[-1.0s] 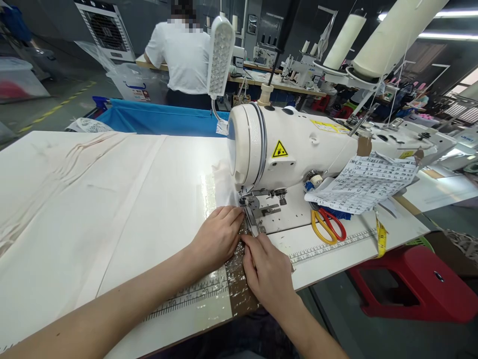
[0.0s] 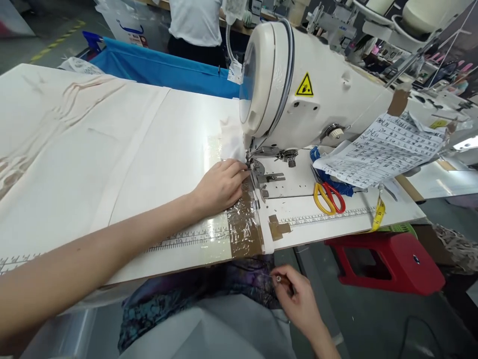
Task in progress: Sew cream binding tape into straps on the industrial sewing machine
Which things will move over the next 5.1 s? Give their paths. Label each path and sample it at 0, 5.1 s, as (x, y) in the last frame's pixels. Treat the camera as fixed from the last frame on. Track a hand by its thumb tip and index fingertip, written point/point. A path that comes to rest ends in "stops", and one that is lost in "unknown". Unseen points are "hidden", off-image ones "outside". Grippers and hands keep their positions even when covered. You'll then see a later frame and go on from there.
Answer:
wooden-handled awl: (279, 279) (285, 347)
cream binding tape: (267, 237) outside
left hand: (244, 182)/(252, 173) outside
right hand: (280, 276)/(272, 277) (257, 356)/(275, 337)

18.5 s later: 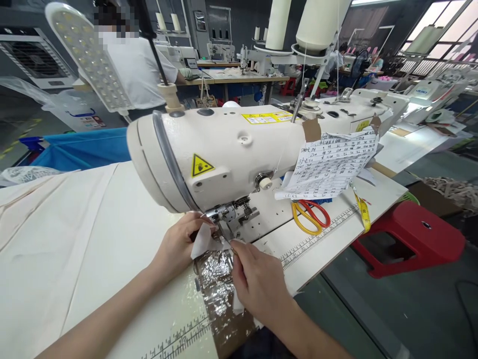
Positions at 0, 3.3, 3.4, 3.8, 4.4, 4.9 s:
wooden-handled awl: hidden hidden (271, 308) (260, 293) (244, 275) (202, 330)
sheer white fabric piece: (208, 242) (245, 310) (242, 311) (238, 306) (226, 294) (205, 302)
left hand: (211, 228)/(213, 232) (204, 244)/(224, 235) (205, 242)/(221, 230) (204, 243)/(219, 232) (207, 244)/(217, 227) (207, 235)/(214, 237)

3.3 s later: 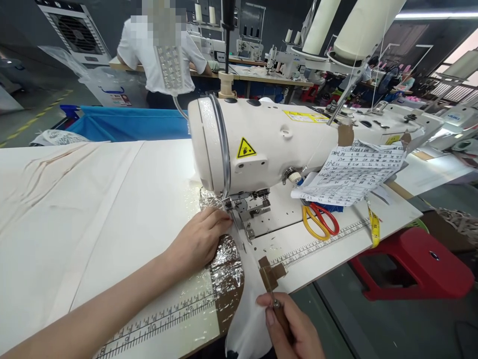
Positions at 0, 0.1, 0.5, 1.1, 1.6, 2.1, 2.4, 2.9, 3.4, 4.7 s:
wooden-handled awl: hidden (274, 298) (266, 281) (253, 261) (221, 296) (247, 236) (242, 233) (240, 233) stops
sheer white fabric piece: (249, 294) (247, 294) (244, 288) (234, 276) (217, 277) (227, 250) (223, 246) stops
left hand: (218, 227)/(236, 223) (219, 225)/(233, 218) (218, 226)/(232, 219) (220, 228)/(230, 214) (221, 220)/(225, 223) (222, 211)/(225, 215) (223, 211)/(224, 215) (224, 212)/(224, 215) (220, 213)/(220, 215) (219, 214)/(222, 214)

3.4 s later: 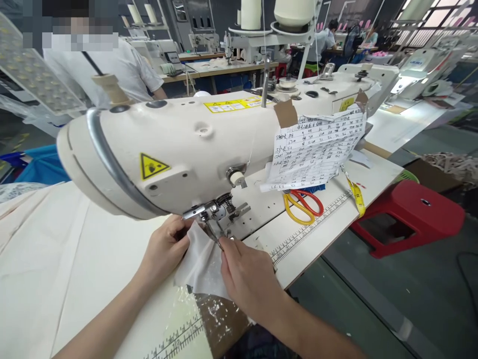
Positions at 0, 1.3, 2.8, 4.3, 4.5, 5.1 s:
wooden-handled awl: (217, 240) (218, 241) (249, 298) (225, 275) (229, 280) (256, 265)
sheer white fabric piece: (202, 262) (204, 263) (228, 296) (208, 276) (213, 268) (185, 230)
left hand: (194, 229)/(197, 230) (193, 230)/(198, 229) (210, 261)/(214, 233) (198, 252)/(209, 231) (210, 260)/(216, 238) (212, 264)/(217, 240)
right hand: (226, 255)/(220, 244) (225, 253)/(219, 239) (262, 303)/(242, 287) (233, 285)/(218, 269) (238, 287)/(221, 272) (254, 272)/(244, 265)

